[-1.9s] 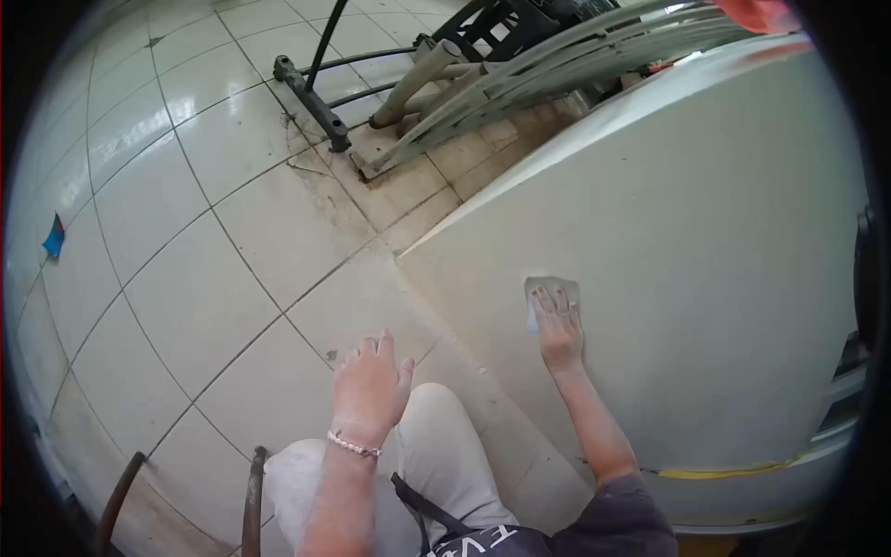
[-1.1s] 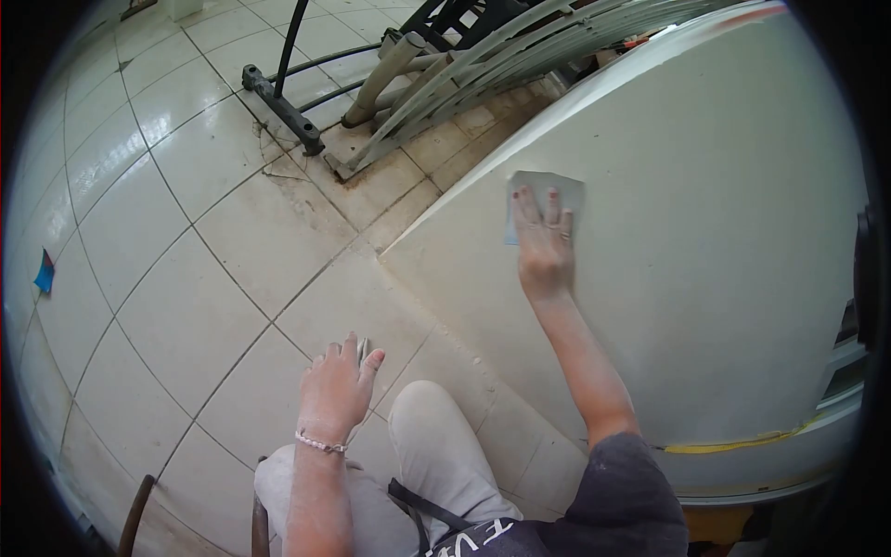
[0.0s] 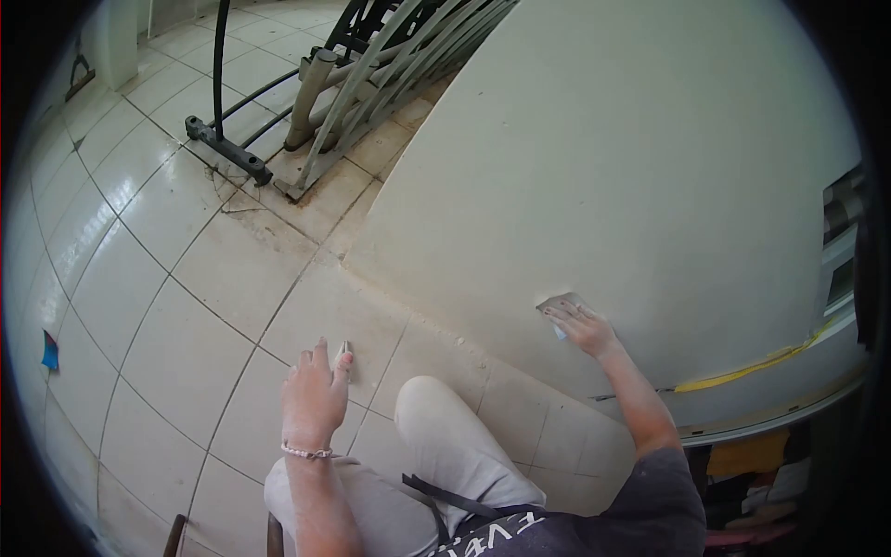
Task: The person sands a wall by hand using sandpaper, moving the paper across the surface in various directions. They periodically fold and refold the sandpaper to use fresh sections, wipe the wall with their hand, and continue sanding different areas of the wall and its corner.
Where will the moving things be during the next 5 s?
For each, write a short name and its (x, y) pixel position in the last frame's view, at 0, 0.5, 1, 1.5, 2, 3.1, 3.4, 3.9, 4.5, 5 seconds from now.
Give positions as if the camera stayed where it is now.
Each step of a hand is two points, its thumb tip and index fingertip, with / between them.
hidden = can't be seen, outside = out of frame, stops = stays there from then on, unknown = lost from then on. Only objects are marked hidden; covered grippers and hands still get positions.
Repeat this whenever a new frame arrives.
gray sandpaper sheet: (560, 311) (528, 281) (509, 226) (641, 342) (523, 262) (611, 297) (640, 324) (568, 230) (687, 319) (504, 215)
left hand: (345, 359)/(318, 344) (399, 371)/(372, 355) (405, 386)/(379, 366) (434, 413)/(410, 383) (433, 391)/(409, 368) (411, 397)/(385, 373) (453, 417)/(433, 390) (433, 399)/(405, 377) (418, 407)/(391, 386) (411, 402)/(381, 383)
right hand: (562, 322)/(548, 310) (533, 299)/(522, 280) (505, 253)/(500, 229) (632, 344)/(625, 334) (524, 285)/(519, 263) (606, 302)/(603, 288) (637, 326)/(625, 320) (567, 249)/(558, 224) (698, 310)/(697, 323) (508, 233)/(487, 204)

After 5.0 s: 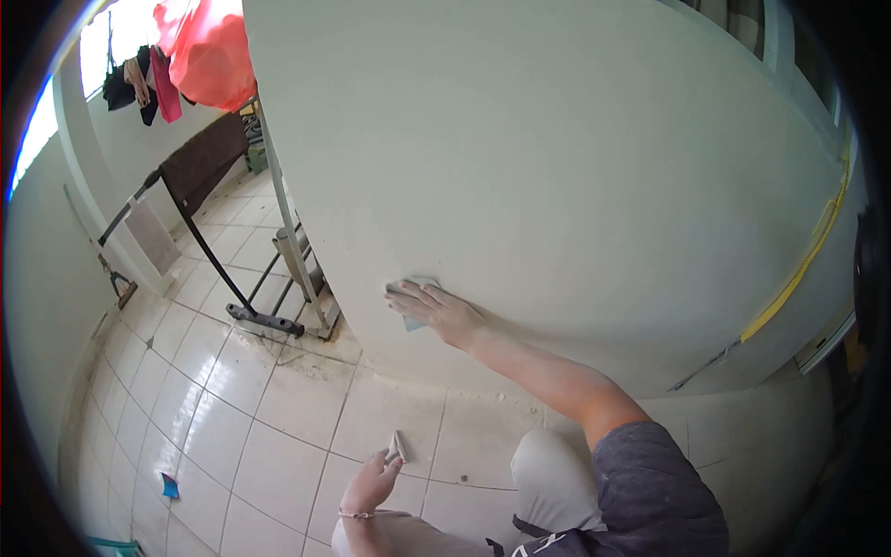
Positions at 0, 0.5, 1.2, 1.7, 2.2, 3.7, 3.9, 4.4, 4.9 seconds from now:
gray sandpaper sheet: (414, 299) (546, 358) (543, 369) (500, 359) (461, 431) (418, 344) (378, 326) (372, 364) (362, 356)
left hand: (399, 461)/(386, 453) (407, 455)/(395, 446) (403, 442)/(392, 434) (412, 442)/(399, 437) (449, 425)/(409, 400) (429, 339)/(403, 341) (402, 322)/(370, 318) (406, 351)/(382, 360) (371, 348)/(370, 357)
right hand: (431, 308)/(389, 301) (558, 355)/(525, 357) (557, 370)/(525, 368) (492, 364)/(461, 357) (474, 406)/(469, 401) (538, 442)/(549, 425) stops

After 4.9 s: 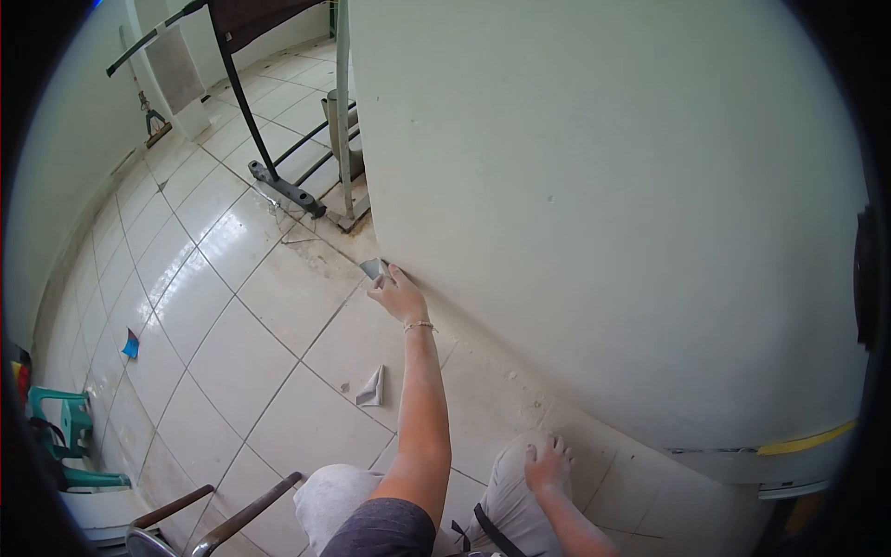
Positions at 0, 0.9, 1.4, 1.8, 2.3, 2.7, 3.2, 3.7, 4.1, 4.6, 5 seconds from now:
gray sandpaper sheet: (377, 270) (473, 308) (508, 333) (422, 276) (530, 335) (496, 316) (451, 295) (426, 278) (472, 322) (390, 269) (437, 310)
left hand: (391, 265)/(386, 274) (506, 317)/(462, 297) (543, 343)/(501, 323) (438, 277)/(402, 258) (574, 345)/(527, 317) (516, 314)/(468, 291) (444, 289)/(423, 280) (421, 264)/(399, 262) (478, 312)/(446, 305) (394, 254)/(366, 247) (470, 279)/(423, 271)

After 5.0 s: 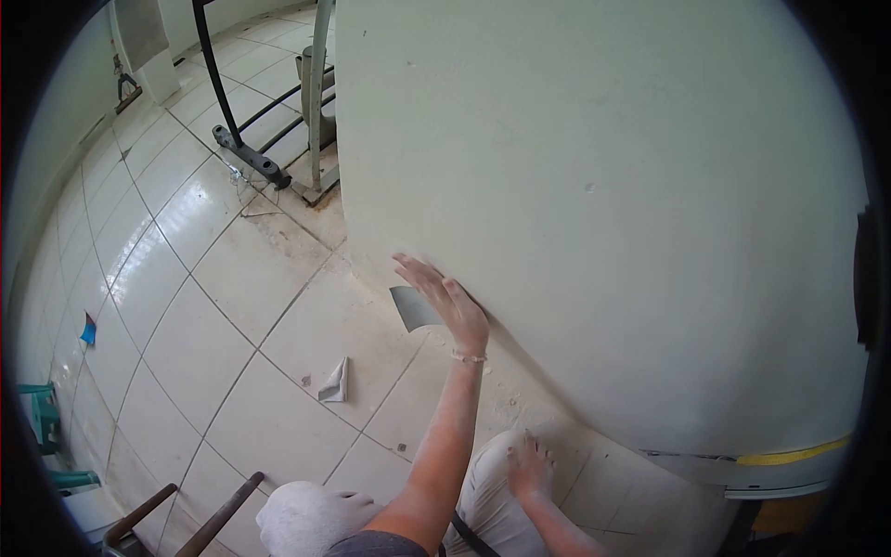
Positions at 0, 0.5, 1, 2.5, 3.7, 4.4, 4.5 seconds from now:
gray sandpaper sheet: (414, 306) (417, 297) (406, 293) (374, 286) (346, 262) (345, 263) (362, 270)
left hand: (455, 271)/(399, 259) (390, 302)/(389, 291) (411, 289)/(380, 293) (379, 275)/(357, 271) (338, 245)/(328, 244) (341, 247)/(351, 240) (362, 257)/(355, 251)

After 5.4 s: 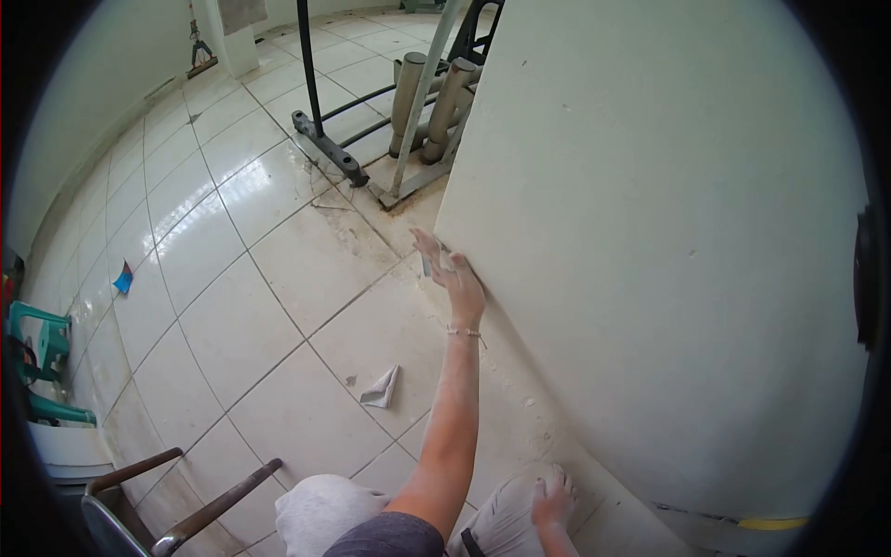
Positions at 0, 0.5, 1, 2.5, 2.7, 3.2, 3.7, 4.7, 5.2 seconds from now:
gray sandpaper sheet: (437, 258) (440, 295) (410, 271) (412, 270) (427, 243) (414, 251) (412, 274) (427, 265) (426, 217)
left hand: (454, 257)/(422, 238) (448, 284)/(420, 274) (418, 263)/(393, 265) (421, 265)/(404, 272) (445, 263)/(415, 254) (423, 265)/(400, 267) (425, 269)/(408, 280) (440, 268)/(424, 275) (442, 217)/(413, 205)

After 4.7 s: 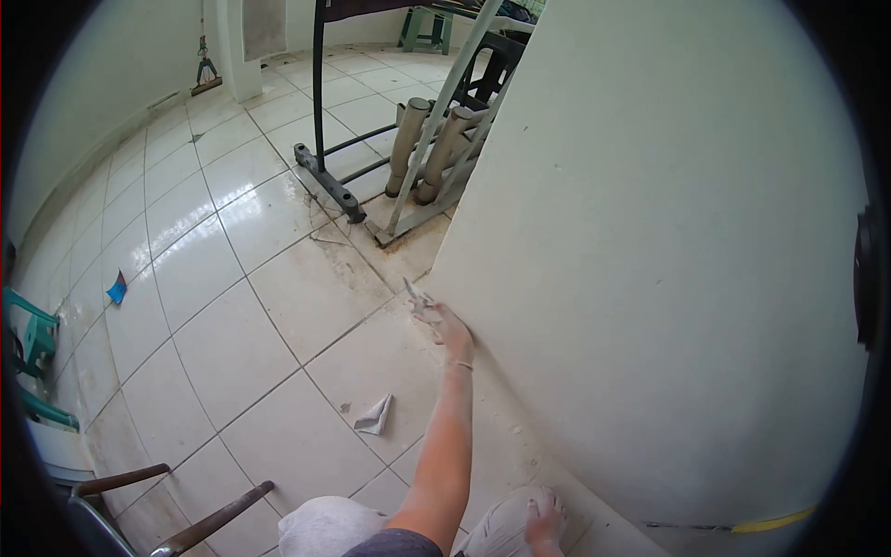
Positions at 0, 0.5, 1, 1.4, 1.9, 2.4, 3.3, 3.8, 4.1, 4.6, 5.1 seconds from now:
gray sandpaper sheet: (420, 301) (426, 256) (469, 257) (448, 318) (451, 333) (415, 267) (499, 327) (470, 292) (465, 292) (444, 293) (550, 402)
left hand: (434, 303)/(417, 310) (442, 255)/(414, 244) (494, 267)/(450, 254) (464, 311)/(443, 322) (477, 343)/(444, 335) (434, 280)/(423, 283) (524, 344)/(482, 330) (491, 300)/(454, 277) (491, 310)/(453, 294) (463, 300)/(437, 290) (565, 409)/(526, 388)

